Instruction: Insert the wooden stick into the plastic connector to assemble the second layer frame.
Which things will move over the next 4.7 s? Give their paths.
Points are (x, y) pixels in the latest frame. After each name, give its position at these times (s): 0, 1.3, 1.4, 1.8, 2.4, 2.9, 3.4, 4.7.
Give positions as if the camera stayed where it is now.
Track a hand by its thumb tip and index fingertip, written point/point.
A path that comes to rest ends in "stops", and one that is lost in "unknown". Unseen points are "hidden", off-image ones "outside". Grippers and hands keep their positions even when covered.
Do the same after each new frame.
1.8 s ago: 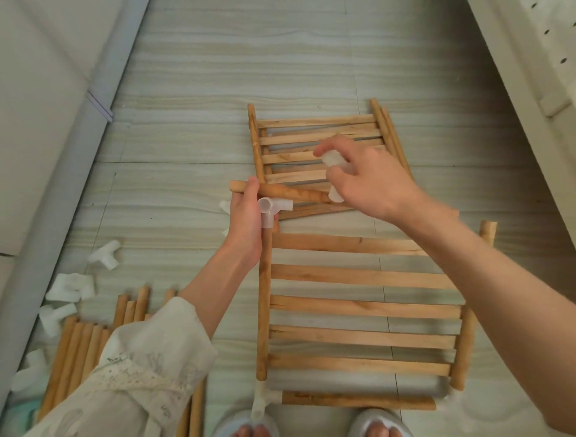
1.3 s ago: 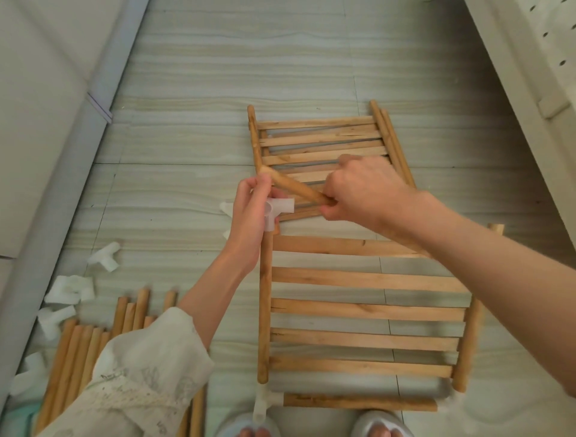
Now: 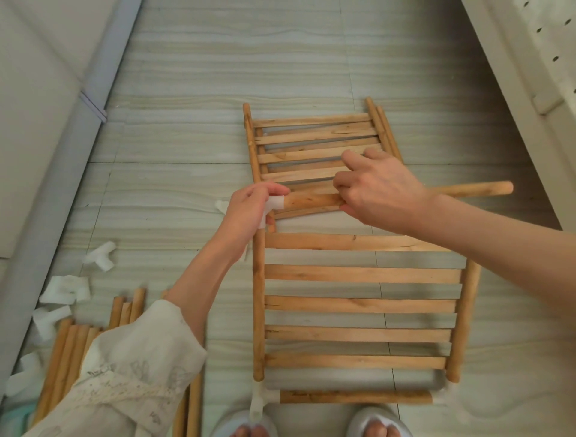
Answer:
slatted wooden shelf frame: (362, 305) (356, 305) (346, 308) (344, 317) (344, 323) (349, 325) stops
wooden crossbar stick: (396, 195) (360, 197) (352, 198) (334, 221) (328, 223) (330, 227) (330, 227) (336, 217)
white plastic connector: hidden (478, 247) (475, 257) (481, 249) (492, 225) (478, 197) (482, 204) (461, 212)
left hand: (262, 191)/(288, 190) (318, 209)/(302, 199) (392, 205)/(374, 184) (437, 220)/(427, 217) (440, 229)/(405, 231) (446, 232)/(411, 235) (446, 232)/(411, 236) (451, 215)/(420, 222)
right hand: (361, 207)/(368, 209) (455, 215)/(463, 193) (451, 226)/(453, 202) (476, 219)/(444, 212) (513, 189)/(480, 197) (485, 188)/(466, 180) (508, 180)/(472, 193) (477, 193)/(443, 195)

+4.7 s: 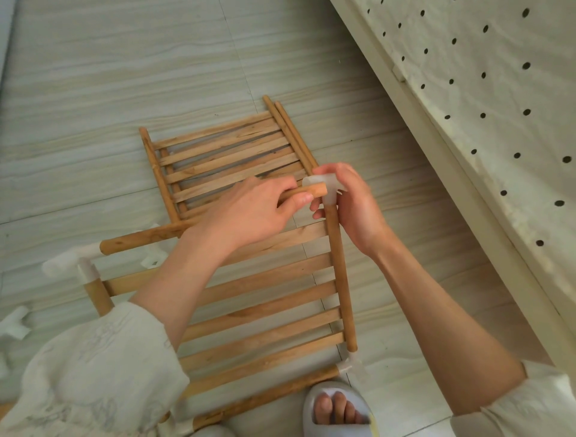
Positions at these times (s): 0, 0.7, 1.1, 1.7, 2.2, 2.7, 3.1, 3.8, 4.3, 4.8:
slatted wooden shelf frame: (252, 314) (241, 313) (231, 316) (232, 317) (235, 319) (235, 325) (234, 323) (237, 323) (204, 341) (202, 424)
wooden crossbar stick: (214, 221) (197, 219) (179, 218) (178, 219) (174, 224) (175, 226) (174, 227) (176, 227) (131, 269) (139, 389)
white plastic connector: (326, 187) (308, 181) (316, 171) (311, 175) (298, 184) (306, 193) (300, 198) (302, 200) (334, 206) (338, 295)
left hand: (312, 192)/(295, 204) (289, 180)/(286, 188) (269, 170)/(267, 173) (272, 172)/(271, 178) (271, 190)/(272, 166) (326, 153)/(301, 186) (302, 178)/(293, 193) (305, 170)/(292, 194) (319, 174)/(310, 214) (305, 263)/(290, 333)
right hand: (331, 167)/(309, 175) (320, 153)/(303, 164) (309, 161)/(305, 156) (299, 170)/(295, 164) (286, 188)/(283, 165) (290, 215)/(291, 182) (288, 214)/(287, 223) (289, 227)/(286, 229) (356, 223)/(324, 204) (320, 209)/(307, 262)

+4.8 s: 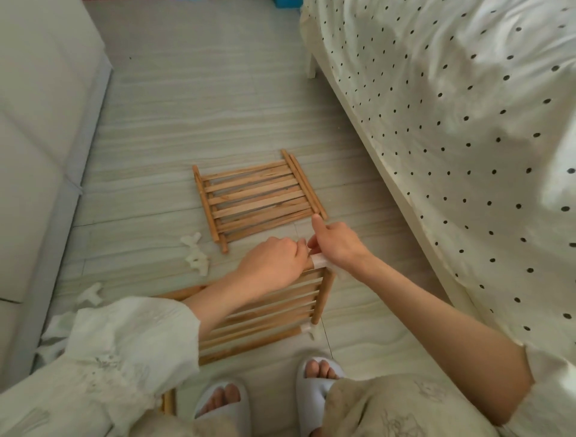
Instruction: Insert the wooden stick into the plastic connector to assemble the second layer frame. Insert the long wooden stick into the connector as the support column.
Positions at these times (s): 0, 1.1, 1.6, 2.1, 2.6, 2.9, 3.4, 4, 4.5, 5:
slatted wooden shelf frame: (248, 314) (241, 347) (231, 356) (247, 312) (248, 287) (267, 280) (290, 279) (294, 285) stops
wooden crossbar stick: (225, 284) (224, 308) (245, 296) (258, 276) (254, 233) (267, 212) (285, 222) (280, 232) stops
white plastic connector: (321, 260) (326, 279) (340, 269) (354, 256) (355, 231) (340, 210) (339, 217) (328, 222) stops
left hand: (305, 235)/(296, 266) (299, 267)/(288, 282) (165, 280)/(150, 320) (152, 250)/(160, 279) (120, 226)/(136, 233) (181, 220)/(202, 224) (229, 230)/(231, 232) (221, 267)/(226, 263) (159, 339)/(133, 331) (178, 348)/(156, 343)
right hand: (314, 213)/(306, 244) (317, 245)/(317, 269) (328, 228)/(337, 266) (351, 222)/(353, 256) (376, 218)/(339, 230) (332, 223)/(330, 224) (336, 235)/(341, 237) (304, 264)/(312, 246) (252, 329)/(247, 303) (253, 325)/(250, 306)

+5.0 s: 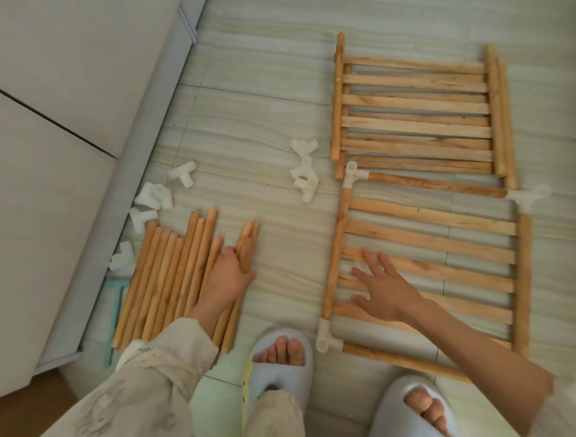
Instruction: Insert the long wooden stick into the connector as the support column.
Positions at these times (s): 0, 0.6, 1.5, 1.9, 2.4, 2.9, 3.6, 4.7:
wooden support stick: (200, 266) (200, 266) (192, 277) (214, 272) (212, 242) (293, 201) (313, 226) (451, 212)
wooden support stick: (229, 297) (229, 297) (229, 297) (206, 304) (239, 266) (306, 231) (324, 229) (465, 227)
wooden support stick: (229, 279) (229, 279) (229, 279) (207, 287) (228, 281) (317, 227) (336, 242) (482, 234)
wooden support stick: (167, 288) (167, 288) (167, 288) (167, 288) (167, 288) (167, 288) (170, 283) (363, 101)
left hand: (255, 272)/(235, 255) (245, 258)/(224, 237) (206, 248)/(200, 239) (222, 264)/(213, 261) (236, 219)/(235, 223) (325, 168)/(330, 166) (183, 257)/(168, 256) (352, 79)/(356, 74)
right hand: (350, 293)/(350, 263) (350, 292)/(350, 265) (352, 292)/(349, 264) (352, 295)/(349, 265) (336, 250)/(337, 246) (276, 261)/(280, 260) (308, 248)/(309, 251) (429, 220)/(421, 223)

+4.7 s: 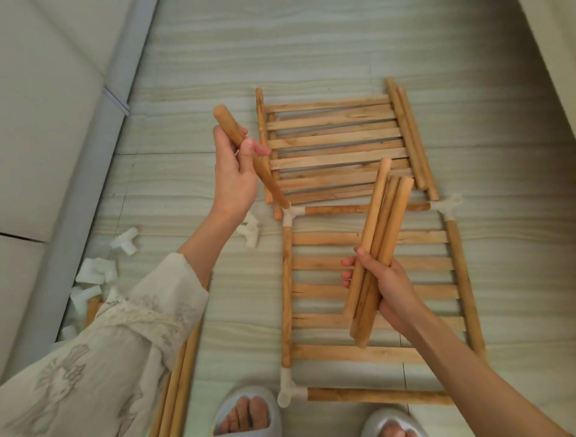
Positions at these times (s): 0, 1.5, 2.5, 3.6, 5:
wooden support stick: (367, 239) (343, 204) (323, 216) outside outside
wooden support stick: (375, 254) (560, 194) (540, 165) outside outside
wooden support stick: (385, 260) (546, 183) (526, 168) outside outside
wooden support stick: (254, 158) (270, 165) stops
left hand: (246, 138)/(248, 134) (348, 207)/(356, 199) (328, 216)/(331, 209) (268, 426)/(268, 434) outside/(252, 435)
right hand: (355, 248)/(349, 252) (515, 174)/(502, 188) (496, 167)/(499, 180) (535, 415)/outside outside

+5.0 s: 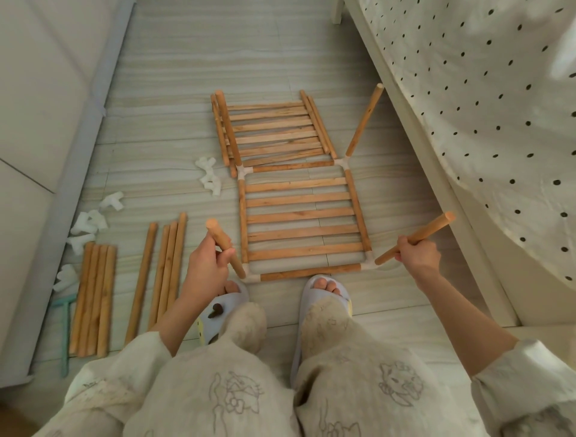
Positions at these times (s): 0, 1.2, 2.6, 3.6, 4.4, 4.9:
slatted wooden shelf frame: (301, 215) (301, 215) (301, 215) (301, 215) (291, 218) (292, 224)
wooden support stick: (227, 249) (240, 257) (219, 248) (219, 247) (213, 251) (213, 261)
wooden support stick: (364, 121) (364, 121) (364, 121) (364, 121) (364, 122) (369, 132)
wooden support stick: (415, 238) (409, 249) (391, 253) (399, 254) (397, 260) (395, 273)
left hand: (230, 247)/(230, 242) (246, 258)/(241, 262) (223, 217)/(223, 244) (223, 224)/(214, 228) (224, 231)/(209, 239) (215, 230)/(207, 242)
right hand: (402, 237)/(400, 245) (394, 251)/(393, 251) (395, 229)/(397, 260) (381, 252)/(405, 249) (386, 259)/(389, 249) (381, 269)/(383, 257)

